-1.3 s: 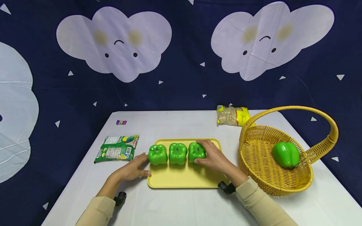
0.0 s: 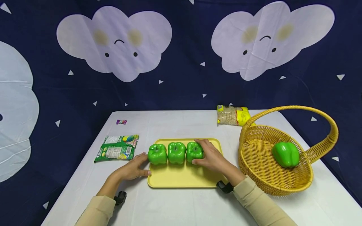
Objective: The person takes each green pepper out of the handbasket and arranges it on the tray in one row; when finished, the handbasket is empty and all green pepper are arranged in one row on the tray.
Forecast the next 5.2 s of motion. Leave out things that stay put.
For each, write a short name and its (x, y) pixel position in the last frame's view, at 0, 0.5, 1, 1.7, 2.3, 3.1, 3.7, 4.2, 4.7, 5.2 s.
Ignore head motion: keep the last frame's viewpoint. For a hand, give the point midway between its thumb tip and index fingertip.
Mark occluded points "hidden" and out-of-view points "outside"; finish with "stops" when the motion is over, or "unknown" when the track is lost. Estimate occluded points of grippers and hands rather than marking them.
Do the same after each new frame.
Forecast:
green bell pepper: (286, 155) (286, 155) (286, 155) (286, 155) (286, 155) (286, 155) (286, 155) (284, 155) (279, 154) (276, 154)
right hand: (195, 150) (198, 149) (204, 147) (225, 144) (244, 141) (264, 135) (273, 136) (278, 141) (270, 142) (268, 143)

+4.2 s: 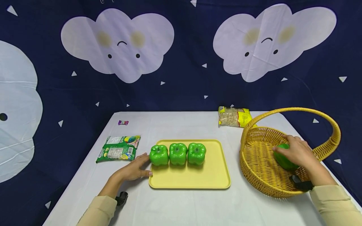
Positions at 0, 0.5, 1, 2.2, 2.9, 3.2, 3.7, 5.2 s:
green bell pepper: (286, 157) (281, 156) (278, 155) (276, 157) (275, 156) (276, 154) (276, 152) (242, 152)
right hand: (279, 142) (272, 143) (270, 144) (268, 151) (268, 152) (270, 149) (272, 147) (242, 150)

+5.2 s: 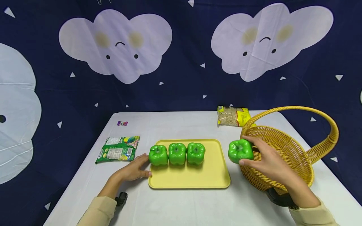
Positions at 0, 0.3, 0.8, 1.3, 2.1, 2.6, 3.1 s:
green bell pepper: (240, 151) (232, 152) (221, 152) (216, 153) (215, 154) (214, 154) hidden
right hand: (241, 150) (233, 150) (222, 150) (217, 150) stops

